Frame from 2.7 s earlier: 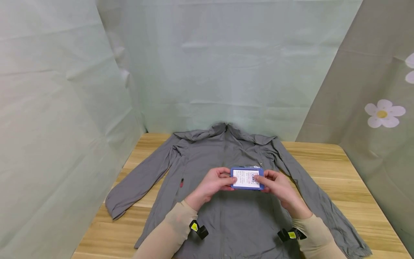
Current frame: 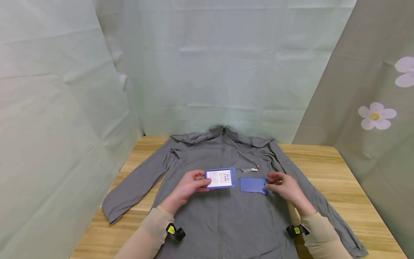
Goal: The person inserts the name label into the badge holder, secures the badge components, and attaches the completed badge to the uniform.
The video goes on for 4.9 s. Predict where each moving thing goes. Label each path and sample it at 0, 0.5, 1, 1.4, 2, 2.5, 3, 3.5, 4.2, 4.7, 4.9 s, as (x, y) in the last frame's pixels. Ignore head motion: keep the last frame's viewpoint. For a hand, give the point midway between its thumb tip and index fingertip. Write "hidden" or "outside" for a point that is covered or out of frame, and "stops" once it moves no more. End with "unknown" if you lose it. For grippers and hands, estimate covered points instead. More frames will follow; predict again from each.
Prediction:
blue badge back cover: (254, 185) (253, 185) (254, 185) (253, 185) (254, 184) (254, 183) (255, 184) (256, 184) (257, 184) (256, 176) (255, 173)

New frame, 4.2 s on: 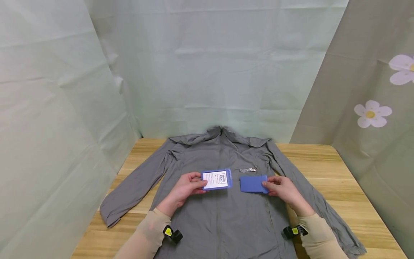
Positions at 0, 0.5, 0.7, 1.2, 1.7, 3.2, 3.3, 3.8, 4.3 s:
blue badge back cover: (254, 184) (253, 176) (252, 173) (246, 177) (246, 178) stops
right hand: (257, 184) (258, 176) (257, 174) (251, 176) stops

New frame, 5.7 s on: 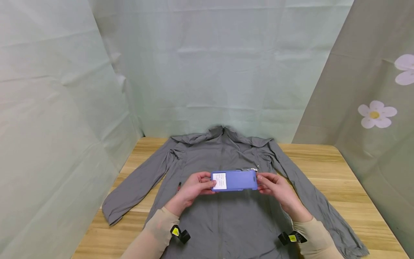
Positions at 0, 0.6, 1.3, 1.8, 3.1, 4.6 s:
blue badge holder frame with white name label: (225, 181) (224, 181) (223, 181) (223, 182) (234, 184) (233, 185)
blue badge back cover: (242, 180) (241, 181) (241, 181) (239, 182) (235, 184) (233, 185)
left hand: (209, 182) (212, 182) (215, 182) (214, 184) (215, 186) (220, 181)
right hand: (251, 177) (248, 182) (245, 184) (245, 185) (242, 187) (240, 186)

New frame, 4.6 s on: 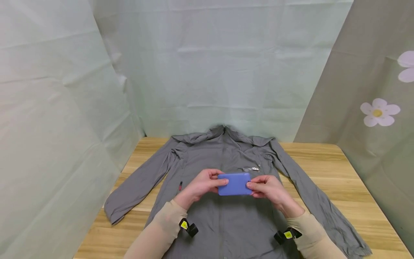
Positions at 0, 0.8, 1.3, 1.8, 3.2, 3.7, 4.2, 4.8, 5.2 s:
blue badge holder frame with white name label: (234, 184) (228, 184) stops
blue badge back cover: (234, 184) (228, 184) stops
left hand: (221, 181) (215, 183) stops
right hand: (241, 185) (249, 173) (251, 166) (250, 167) (251, 168) (250, 169) (252, 168) (256, 168) (256, 171)

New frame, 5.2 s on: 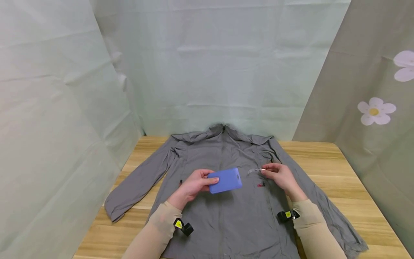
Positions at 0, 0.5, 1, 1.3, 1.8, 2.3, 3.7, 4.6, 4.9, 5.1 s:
metal badge clip with clear strap: (257, 170) (256, 171) (253, 171) (251, 171) (250, 172) (249, 172) (249, 173) (244, 175) stops
right hand: (256, 170) (255, 170) (252, 170) (249, 170) (248, 171) (247, 171) (245, 171) (242, 172) stops

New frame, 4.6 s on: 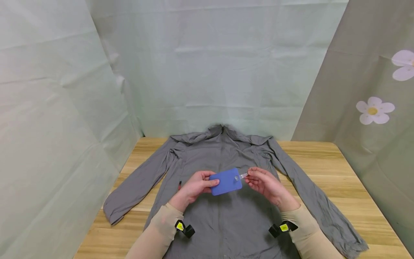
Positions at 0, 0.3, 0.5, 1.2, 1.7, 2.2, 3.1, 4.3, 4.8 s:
blue badge holder frame with white name label: (226, 182) (225, 181) (226, 181) (229, 182) (231, 182) (228, 182) (223, 189) (220, 193) (220, 193)
blue badge back cover: (226, 182) (225, 181) (226, 181) (229, 182) (231, 182) (228, 182) (223, 189) (220, 193) (220, 193)
metal badge clip with clear strap: (244, 176) (244, 175) (243, 176) (242, 175) (240, 175) (238, 175) (236, 177) stops
left hand: (213, 181) (213, 180) (213, 179) (213, 177) (214, 176) (218, 172) (221, 178) (222, 183) (222, 183)
right hand: (241, 173) (241, 174) (241, 174) (240, 173) (239, 173) (237, 174) (234, 175) stops

